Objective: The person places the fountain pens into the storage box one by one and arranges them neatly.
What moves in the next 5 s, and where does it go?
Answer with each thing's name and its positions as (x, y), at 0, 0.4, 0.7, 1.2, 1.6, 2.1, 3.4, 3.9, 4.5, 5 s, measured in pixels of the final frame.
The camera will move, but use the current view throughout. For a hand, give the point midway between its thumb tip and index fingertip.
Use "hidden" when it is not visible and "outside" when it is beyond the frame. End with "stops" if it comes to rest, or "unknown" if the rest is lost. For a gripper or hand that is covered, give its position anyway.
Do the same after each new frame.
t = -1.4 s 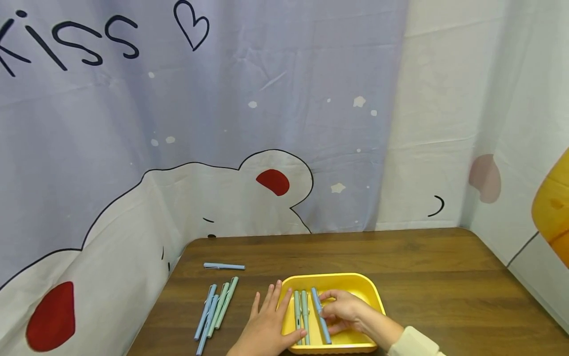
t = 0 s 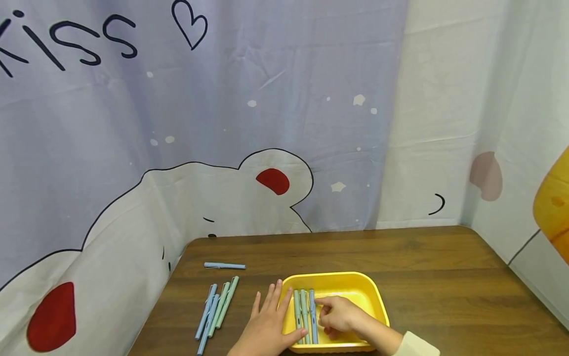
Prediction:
right hand: (313, 311) (311, 308) (312, 310) (314, 314) (314, 312) (322, 301) (359, 296) (362, 303) stops

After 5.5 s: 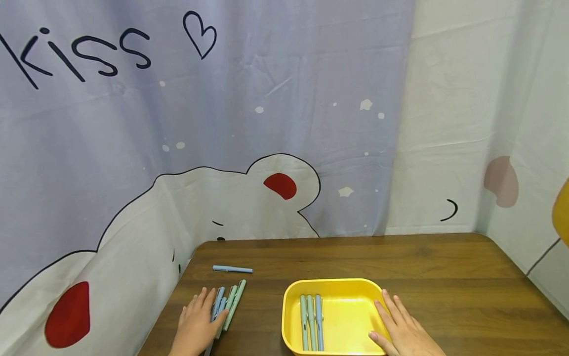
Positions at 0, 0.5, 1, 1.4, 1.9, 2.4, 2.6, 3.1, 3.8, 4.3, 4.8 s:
blue fountain pen: (214, 312) (214, 312) (214, 313) (213, 312) (212, 310) (206, 310) (202, 309) (203, 304) (223, 302) (249, 302) (280, 312)
left hand: (220, 298) (211, 304) (210, 305) (208, 309) (210, 309) (205, 314) (200, 309) (202, 300) (228, 292) (250, 294) (279, 299)

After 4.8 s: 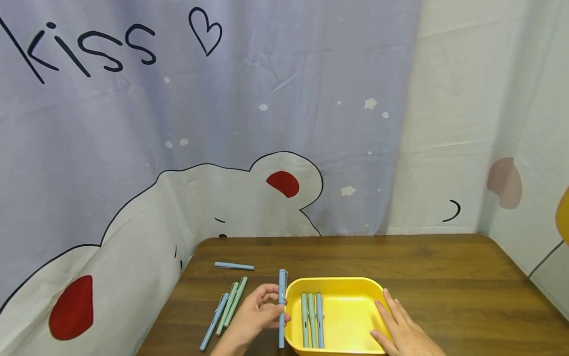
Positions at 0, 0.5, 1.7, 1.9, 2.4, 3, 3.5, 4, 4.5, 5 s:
blue fountain pen: (282, 309) (305, 308) (340, 312) (341, 312) (353, 315) (364, 318) (365, 321) stops
left hand: (281, 296) (303, 292) (337, 298) (337, 298) (349, 304) (359, 311) (362, 317) (363, 326) (357, 324) (335, 291)

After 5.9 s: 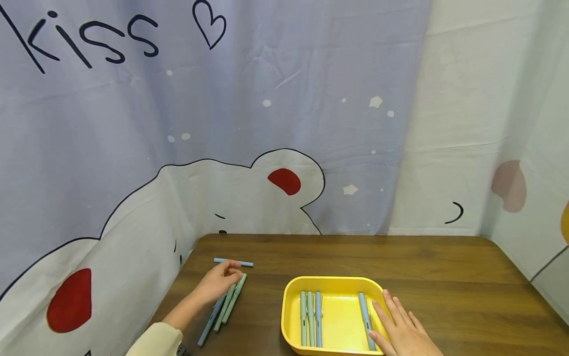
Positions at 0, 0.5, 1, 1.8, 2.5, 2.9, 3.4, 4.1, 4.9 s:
blue fountain pen: (212, 317) (212, 317) (212, 317) (211, 317) (206, 314) (204, 309) (205, 299) (233, 289) (263, 288)
left hand: (242, 268) (221, 274) (216, 293) (217, 304) (209, 306) (207, 305) (209, 288) (237, 276) (262, 271)

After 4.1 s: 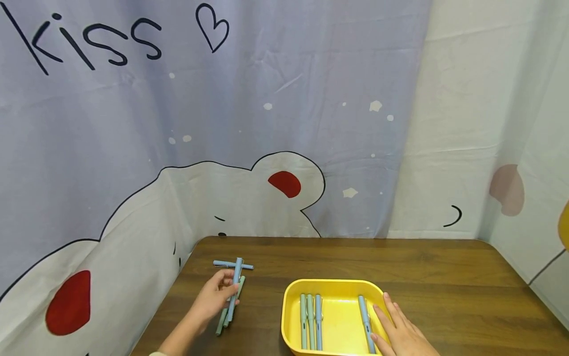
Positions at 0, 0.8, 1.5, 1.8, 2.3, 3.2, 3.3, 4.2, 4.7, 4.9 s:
blue fountain pen: (234, 291) (264, 290) (292, 294) (304, 298) (316, 305) (336, 315) (337, 315) (348, 319) (352, 322) (354, 322)
left hand: (237, 278) (263, 273) (290, 276) (302, 281) (314, 288) (333, 301) (333, 301) (344, 308) (348, 315) (352, 318)

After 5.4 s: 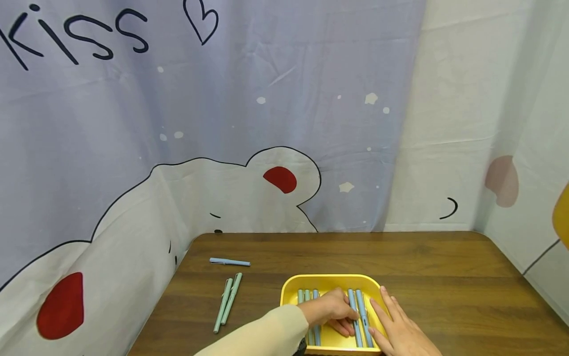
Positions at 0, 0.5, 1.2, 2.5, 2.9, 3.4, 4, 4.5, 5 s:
green fountain pen: (223, 305) (223, 305) (223, 305) (223, 305) (221, 307) (214, 303) (210, 293) (218, 282) (234, 277)
left hand: (353, 316) (344, 295) (279, 257) (222, 279) (223, 287) (218, 290) (217, 285) (225, 271) (240, 262)

